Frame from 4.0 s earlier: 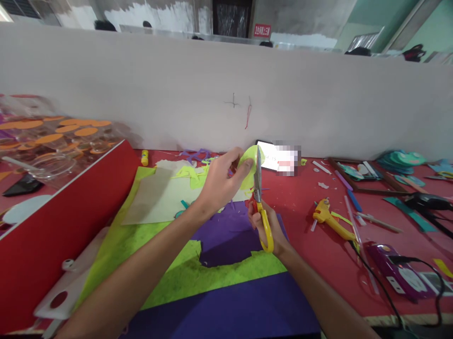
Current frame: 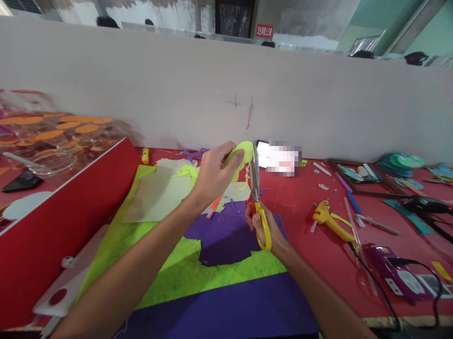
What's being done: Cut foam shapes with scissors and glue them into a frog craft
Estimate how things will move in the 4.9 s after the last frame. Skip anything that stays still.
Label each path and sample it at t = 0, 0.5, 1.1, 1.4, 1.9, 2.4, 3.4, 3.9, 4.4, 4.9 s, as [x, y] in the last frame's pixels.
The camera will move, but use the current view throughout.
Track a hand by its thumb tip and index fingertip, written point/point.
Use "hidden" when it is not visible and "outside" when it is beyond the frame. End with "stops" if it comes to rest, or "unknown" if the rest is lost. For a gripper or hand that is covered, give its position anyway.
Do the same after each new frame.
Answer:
scissors with yellow and red handles: [257, 202] [259, 202] [261, 201] [262, 201] [258, 202] [259, 202] [260, 201] [261, 200] [261, 200] [277, 203]
small curved lime foam cutout: [244, 154] [247, 158] [247, 159] [248, 159] [246, 162] [246, 164] [249, 166] [249, 167] [244, 162] [241, 179]
thin lime foam trimming: [248, 177] [249, 181] [250, 183] [251, 183] [251, 186] [250, 188] [250, 192] [248, 194] [237, 208] [237, 208]
left hand: [243, 152]/[228, 166] [247, 159]/[233, 170] [247, 160]/[233, 170] [246, 161]/[232, 170] [247, 158]/[230, 170] [248, 160]/[234, 174] [247, 163]/[231, 174] [246, 164]/[231, 174] [241, 158]/[234, 169] [243, 173]/[237, 173]
right hand: [253, 213]/[249, 216] [257, 212]/[249, 213] [256, 210]/[250, 213] [256, 209]/[253, 214] [253, 210]/[247, 213] [256, 210]/[248, 212] [257, 207]/[251, 210] [254, 207]/[254, 213] [251, 206]/[256, 216] [274, 214]/[287, 219]

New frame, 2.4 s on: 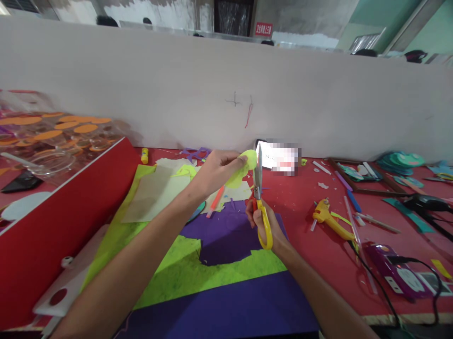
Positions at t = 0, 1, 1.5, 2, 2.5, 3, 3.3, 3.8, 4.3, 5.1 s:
scissors with yellow and red handles: [259, 202] [260, 200] [260, 200] [260, 199] [277, 202] [277, 206] [296, 218] stops
small curved lime foam cutout: [246, 163] [248, 165] [248, 166] [244, 161] [240, 178] [239, 190] [238, 195] [239, 196] [243, 200] [243, 204]
thin lime foam trimming: [250, 187] [250, 191] [248, 193] [236, 208] stops
left hand: [248, 159]/[233, 173] [247, 163]/[231, 173] [246, 163]/[231, 173] [241, 157]/[233, 168] [242, 173]/[236, 172] [237, 193]/[230, 192] [237, 197]/[230, 197] [236, 198]/[229, 201] [238, 204]/[234, 208] [224, 209]/[235, 202]
right hand: [256, 209]/[248, 211] [257, 206]/[251, 210] [254, 206]/[253, 212] [251, 205]/[256, 215] [274, 213]/[287, 218] [283, 208]/[291, 210] [242, 197]/[244, 203] [267, 185]/[256, 195] [253, 193]/[255, 201] [257, 196]/[258, 201]

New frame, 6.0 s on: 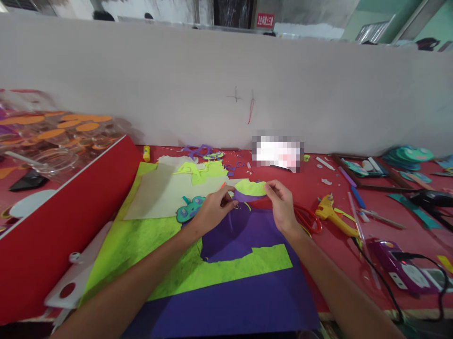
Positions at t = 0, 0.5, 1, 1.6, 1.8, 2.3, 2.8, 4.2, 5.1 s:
small curved lime foam cutout: [251, 188] [246, 197] [243, 197] [246, 195] [231, 179] [219, 177] [248, 201] [255, 195] [277, 186]
small curved purple foam cutout: [246, 198] [245, 206] [244, 205] [243, 204] [238, 196] [241, 214] [248, 217] stops
left hand: [235, 201]/[236, 196] [236, 194]/[236, 197] [235, 199]/[234, 196] [236, 196]/[233, 199] [224, 184]/[220, 188] [219, 180]/[214, 184] [238, 199]/[239, 197] [216, 177]/[218, 173] [251, 198]/[260, 199]
right hand: [265, 185]/[265, 190] [257, 191]/[256, 194] [254, 191]/[256, 197] [262, 186]/[258, 194] [256, 190]/[253, 194] [251, 196]/[263, 213] [249, 197]/[251, 201] [257, 192]/[258, 196] [278, 183]/[280, 187]

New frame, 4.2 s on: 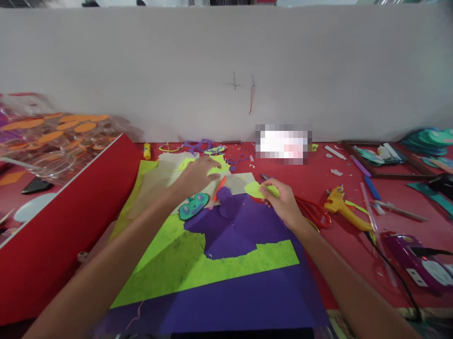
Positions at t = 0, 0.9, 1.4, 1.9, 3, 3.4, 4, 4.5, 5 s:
small curved lime foam cutout: [258, 190] [280, 180] [263, 191] [264, 190] [256, 210] [259, 220] [257, 209] [244, 189] [243, 196]
yellow hot glue gun: [337, 202] [337, 202] [337, 202] [337, 202] [337, 202] [336, 202] [360, 183] [279, 183] [276, 201]
left hand: [217, 172]/[219, 168] [253, 193]/[263, 194] [226, 211]/[226, 216] [223, 201]/[221, 202] [248, 207]/[250, 208] [251, 214]/[256, 216] [245, 206]/[246, 208] [233, 191]/[233, 193] [232, 195]/[236, 195]
right hand: [259, 186]/[260, 190] [282, 177]/[284, 181] [266, 186]/[266, 191] [266, 185]/[266, 191] [322, 198]/[316, 195] [348, 216]/[344, 208] [360, 200]/[370, 186] [286, 189]/[279, 180] [275, 201]/[283, 195]

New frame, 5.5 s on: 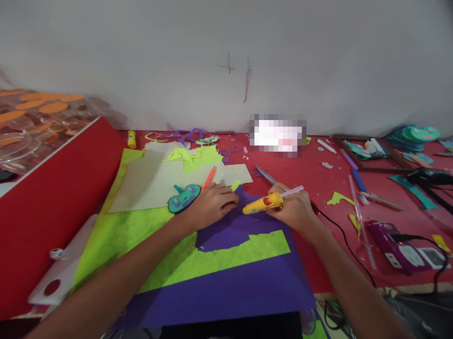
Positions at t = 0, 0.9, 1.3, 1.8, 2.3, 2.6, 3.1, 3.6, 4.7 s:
yellow hot glue gun: [265, 203] [270, 202] [273, 201] [279, 197] [283, 196] [283, 196] [285, 195] [283, 198] [269, 206]
right hand: [269, 203]/[273, 201] [272, 202]/[271, 197] [278, 200]/[273, 195] [285, 199]/[286, 199] [288, 197]/[291, 199] [288, 196]/[291, 200] [290, 195]/[295, 201] [287, 198]/[281, 194] [270, 201]/[269, 198]

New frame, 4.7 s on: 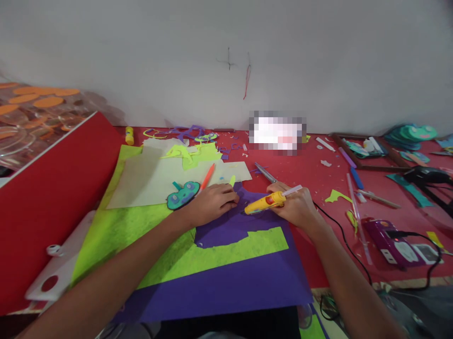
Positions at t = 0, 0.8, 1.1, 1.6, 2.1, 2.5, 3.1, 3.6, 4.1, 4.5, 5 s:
yellow hot glue gun: [268, 202] [269, 202] [274, 199] [279, 196] [285, 195] [283, 198] [267, 204] [270, 202] [267, 206] stops
right hand: [268, 198]/[267, 195] [273, 197]/[270, 197] [283, 198]/[274, 195] [288, 197]/[282, 196] [290, 195]/[285, 193] [277, 195]/[277, 190] [265, 199]/[272, 201] [265, 199]/[272, 196] [265, 201]/[268, 201] [266, 200]/[268, 200] [270, 198]/[269, 201]

